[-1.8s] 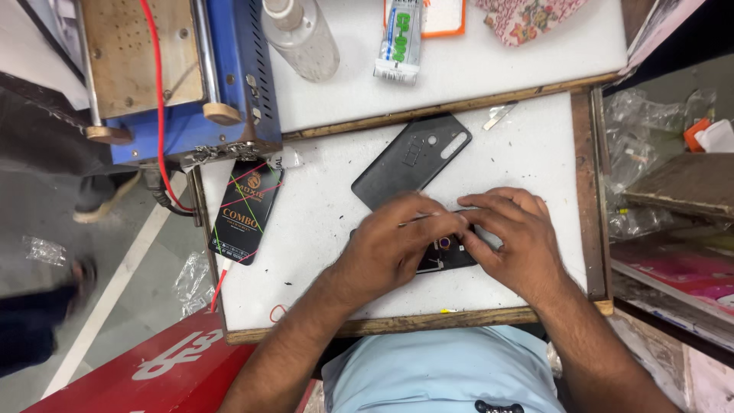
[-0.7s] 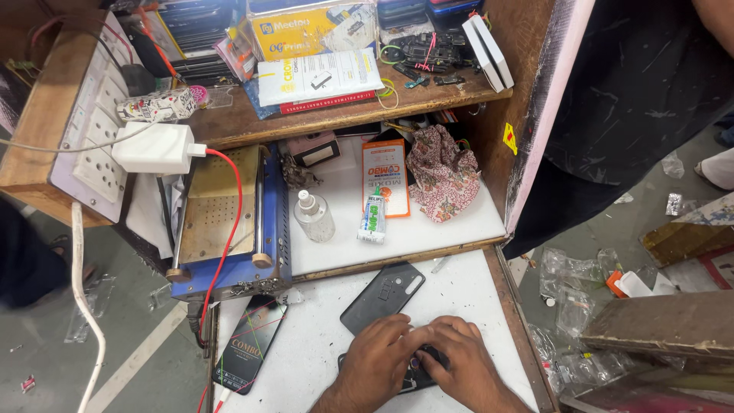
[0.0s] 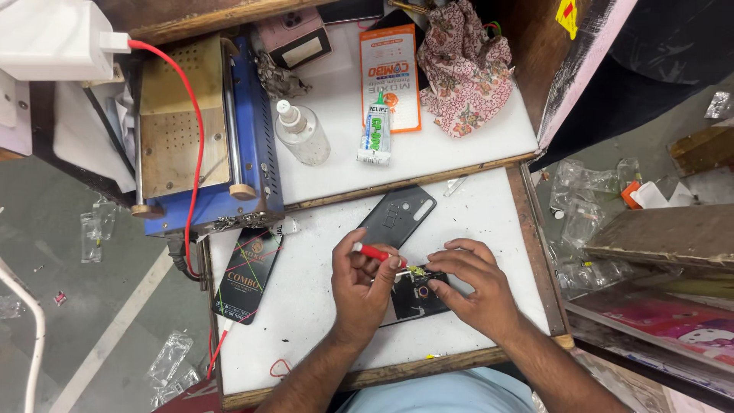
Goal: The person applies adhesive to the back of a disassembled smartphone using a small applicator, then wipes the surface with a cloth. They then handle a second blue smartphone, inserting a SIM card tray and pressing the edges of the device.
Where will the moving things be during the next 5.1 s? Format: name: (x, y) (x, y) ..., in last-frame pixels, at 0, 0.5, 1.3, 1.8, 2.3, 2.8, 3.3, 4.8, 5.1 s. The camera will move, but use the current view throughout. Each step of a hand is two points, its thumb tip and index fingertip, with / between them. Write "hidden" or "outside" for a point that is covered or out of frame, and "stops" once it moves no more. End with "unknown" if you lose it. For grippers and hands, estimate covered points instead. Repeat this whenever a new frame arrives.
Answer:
red-handled precision screwdriver: (381, 256) (390, 265) (388, 269) (392, 272) (405, 289) (420, 292) (429, 281) hidden hidden
left hand: (394, 261)/(368, 230) (402, 269)/(378, 241) (404, 274)/(378, 248) (410, 276)/(381, 252) (418, 300)/(400, 280) (427, 304)/(446, 295) (425, 296)/(456, 287) (429, 287)/(444, 281) (423, 293)/(446, 285)
right hand: (430, 287)/(429, 265) (429, 284)/(427, 272) (433, 281)/(433, 277) (433, 281)/(431, 272) (442, 267)/(437, 259) (443, 266)/(439, 258) (449, 262)/(443, 251) (444, 281)/(435, 263) (450, 279)/(439, 259)

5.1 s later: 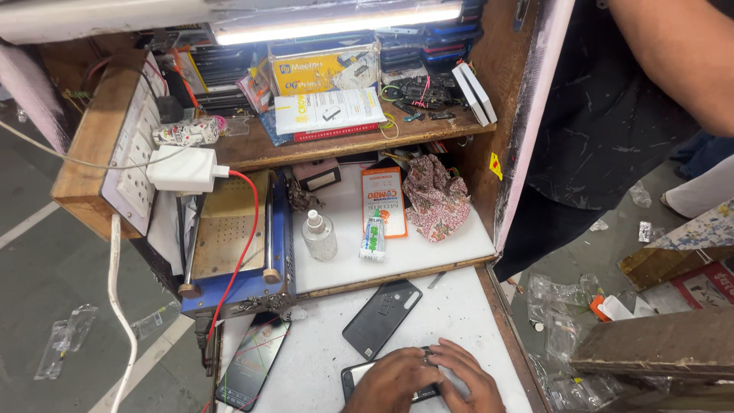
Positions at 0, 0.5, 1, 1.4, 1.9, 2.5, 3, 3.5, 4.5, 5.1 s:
red-handled precision screwdriver: hidden hidden (421, 363) (420, 359) (383, 289) (388, 295) (391, 338) (412, 358) (407, 379) (406, 380)
left hand: (418, 381)/(436, 369) (417, 384)/(434, 368) (418, 383)/(435, 361) (418, 380)/(432, 359) (392, 296)/(379, 267) (399, 303)/(379, 271) (403, 349)/(376, 315) (422, 366)/(407, 342) (413, 388)/(404, 358) (412, 388)/(404, 359)
right hand: (443, 376)/(432, 356) outside (469, 380)/(454, 370) (460, 369)/(450, 355) (457, 366)/(447, 355) (452, 367)/(446, 350) (434, 367)/(434, 356) (434, 374)/(435, 363) (437, 400)/(433, 379) (434, 404)/(432, 384)

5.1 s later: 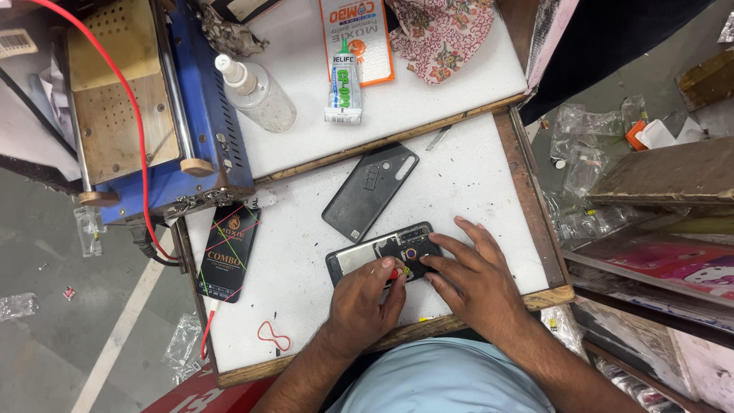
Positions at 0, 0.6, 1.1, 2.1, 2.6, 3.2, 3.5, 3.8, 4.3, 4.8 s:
red-handled precision screwdriver: (393, 274) (393, 274) (406, 279) (417, 269) (413, 276) (425, 278) (346, 223) (351, 169) (318, 196) (354, 213)
left hand: (403, 276)/(388, 257) (401, 275)/(387, 258) (416, 288)/(427, 276) (429, 283)/(439, 278) (423, 299)/(437, 291) (417, 291)/(437, 275) (362, 227)/(328, 193) (367, 179)/(335, 140) (359, 183)/(327, 138) (375, 225)/(333, 186)
right hand: (429, 282)/(428, 263) (429, 282)/(427, 263) (433, 283)/(428, 261) (438, 275)/(427, 243) (452, 269)/(445, 245) (479, 224)/(473, 201) (470, 201)/(472, 193) (453, 202)/(448, 193) unknown

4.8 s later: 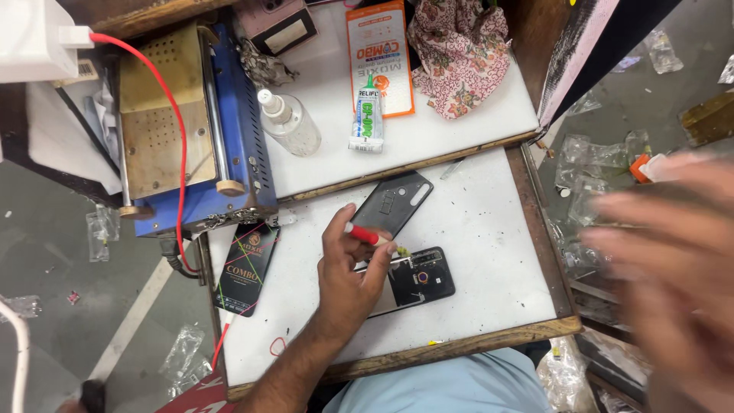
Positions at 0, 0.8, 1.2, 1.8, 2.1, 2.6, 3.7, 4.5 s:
red-handled precision screwdriver: (368, 236) (371, 282) (393, 304) (421, 256) (428, 249) (433, 246) hidden hidden
left hand: (386, 249)/(351, 210) (393, 291)/(348, 259) (414, 308)/(383, 295) (430, 267)/(417, 239) (438, 259)/(430, 228) (441, 260)/(438, 232) (439, 270)/(468, 253) (441, 270)/(466, 251)
right hand: (575, 262)/(560, 246) (423, 296)/(423, 285) (423, 306)/(426, 293) (453, 285)/(453, 260) (444, 292)/(447, 265) (444, 291)/(446, 264) (468, 261)/(471, 252) (477, 253)/(470, 248)

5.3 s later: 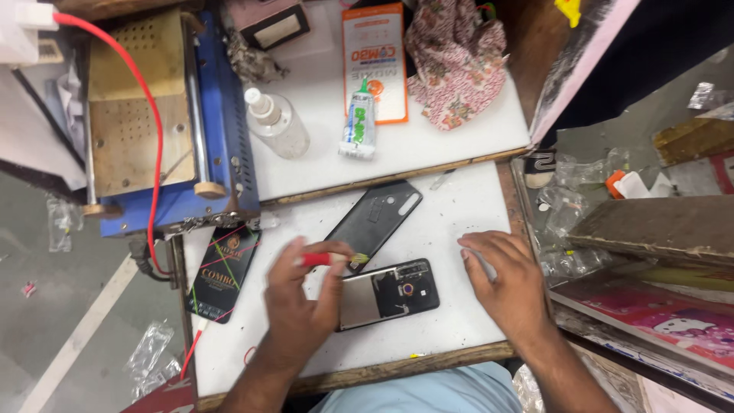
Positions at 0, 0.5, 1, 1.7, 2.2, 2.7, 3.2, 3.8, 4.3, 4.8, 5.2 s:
red-handled precision screwdriver: (323, 259) (289, 267) (330, 289) (354, 282) (362, 278) (358, 268) (399, 288) (391, 273) (384, 265) (365, 263) (377, 289)
left hand: (339, 270)/(311, 246) (305, 271)/(264, 249) (351, 293)/(302, 281) (377, 281)/(338, 275) (383, 276)/(345, 267) (381, 269)/(340, 252) (410, 291)/(392, 269) (402, 282)/(378, 246) (399, 276)/(373, 239) (384, 275)/(350, 240) (394, 295)/(360, 267)
right hand: (464, 257)/(461, 242) (391, 236)/(391, 226) (398, 262)/(393, 272) (408, 259)/(400, 268) (408, 258)/(400, 264) (410, 257)/(402, 260) (489, 223)/(475, 237) (476, 233)/(472, 228) (483, 185)/(488, 172) (463, 237)/(467, 234) (424, 293)/(427, 285)

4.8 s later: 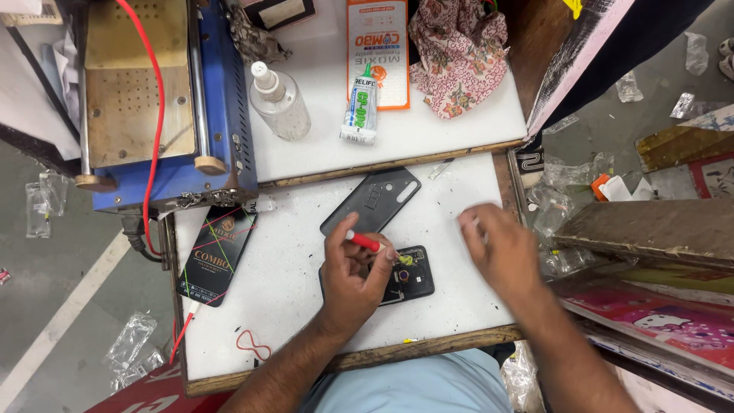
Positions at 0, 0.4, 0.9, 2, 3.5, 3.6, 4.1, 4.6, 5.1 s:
red-handled precision screwdriver: (370, 243) (382, 267) (397, 272) (290, 290) hidden hidden (275, 270) (260, 266) (264, 323)
left hand: (388, 256)/(357, 219) (397, 275)/(367, 244) (412, 279)/(393, 257) (310, 287)/(272, 280) (316, 289)/(327, 264) (321, 291)/(324, 265) (289, 269)/(255, 252) (276, 267)/(235, 248) (289, 324)/(238, 306)
right hand: (466, 223)/(469, 221) (424, 278)/(427, 270) (423, 277)/(428, 270) (388, 325)/(379, 298) (399, 310)/(394, 264) (402, 307)/(398, 264) (401, 234)/(396, 220) (365, 217)/(370, 208) (389, 289)/(387, 283)

